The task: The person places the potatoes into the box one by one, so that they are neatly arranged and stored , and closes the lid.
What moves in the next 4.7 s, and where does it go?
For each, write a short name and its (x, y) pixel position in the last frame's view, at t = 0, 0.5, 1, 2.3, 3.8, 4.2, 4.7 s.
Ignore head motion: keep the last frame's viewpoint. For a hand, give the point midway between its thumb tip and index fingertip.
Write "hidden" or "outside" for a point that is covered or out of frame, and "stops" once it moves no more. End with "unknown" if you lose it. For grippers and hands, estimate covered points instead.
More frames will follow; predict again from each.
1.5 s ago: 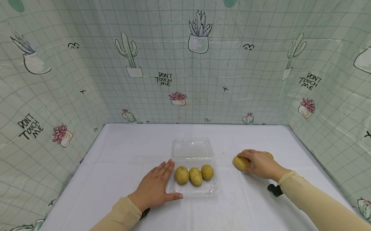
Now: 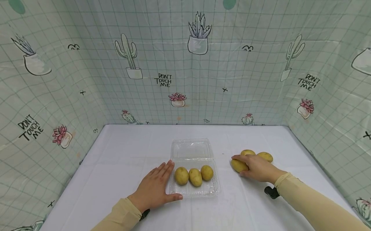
yellow potato: (239, 166) (239, 164) (231, 160) (192, 181) (186, 187) stops
right hand: (237, 165) (237, 164) (229, 161) (191, 181) (187, 186) stops

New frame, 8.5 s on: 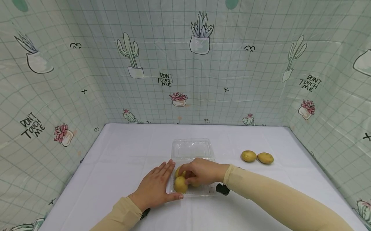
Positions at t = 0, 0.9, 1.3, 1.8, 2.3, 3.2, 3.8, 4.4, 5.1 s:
right hand: (184, 179) (207, 167) (224, 164) (243, 159) (250, 157) (249, 154) (248, 156) (246, 156) (241, 155)

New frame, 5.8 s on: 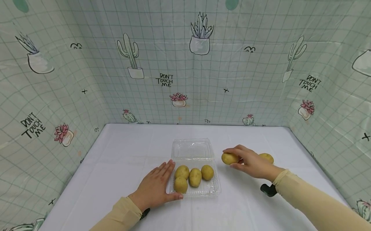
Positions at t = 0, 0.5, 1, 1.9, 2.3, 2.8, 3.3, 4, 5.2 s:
yellow potato: (230, 158) (221, 163) (212, 171) (202, 180) (202, 183) (198, 185) (197, 185) stops
right hand: (228, 158) (220, 163) (210, 171) (200, 179) (200, 182) (196, 183) stops

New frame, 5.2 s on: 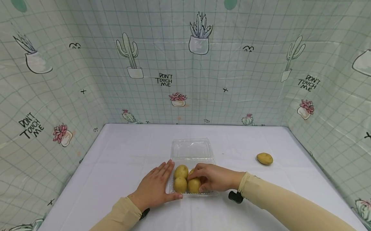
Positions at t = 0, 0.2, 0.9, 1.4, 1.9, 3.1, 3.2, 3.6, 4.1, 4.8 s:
right hand: (194, 184) (194, 185) (194, 186) (197, 182) (208, 174) (247, 162) (250, 161) (258, 157) (263, 157) (264, 156)

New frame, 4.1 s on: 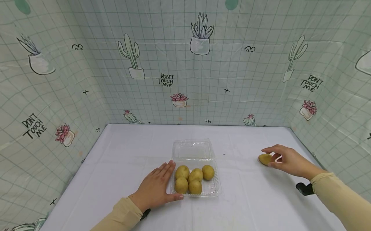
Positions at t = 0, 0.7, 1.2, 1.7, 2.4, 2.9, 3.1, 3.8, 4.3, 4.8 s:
yellow potato: (266, 159) (266, 159) (266, 159) (266, 161) (257, 158) (243, 161) (238, 162) (224, 170) (219, 174) (215, 177)
right hand: (264, 158) (266, 157) (264, 159) (263, 160) (254, 159) (241, 161) (236, 163) (222, 170) (217, 174) (214, 178)

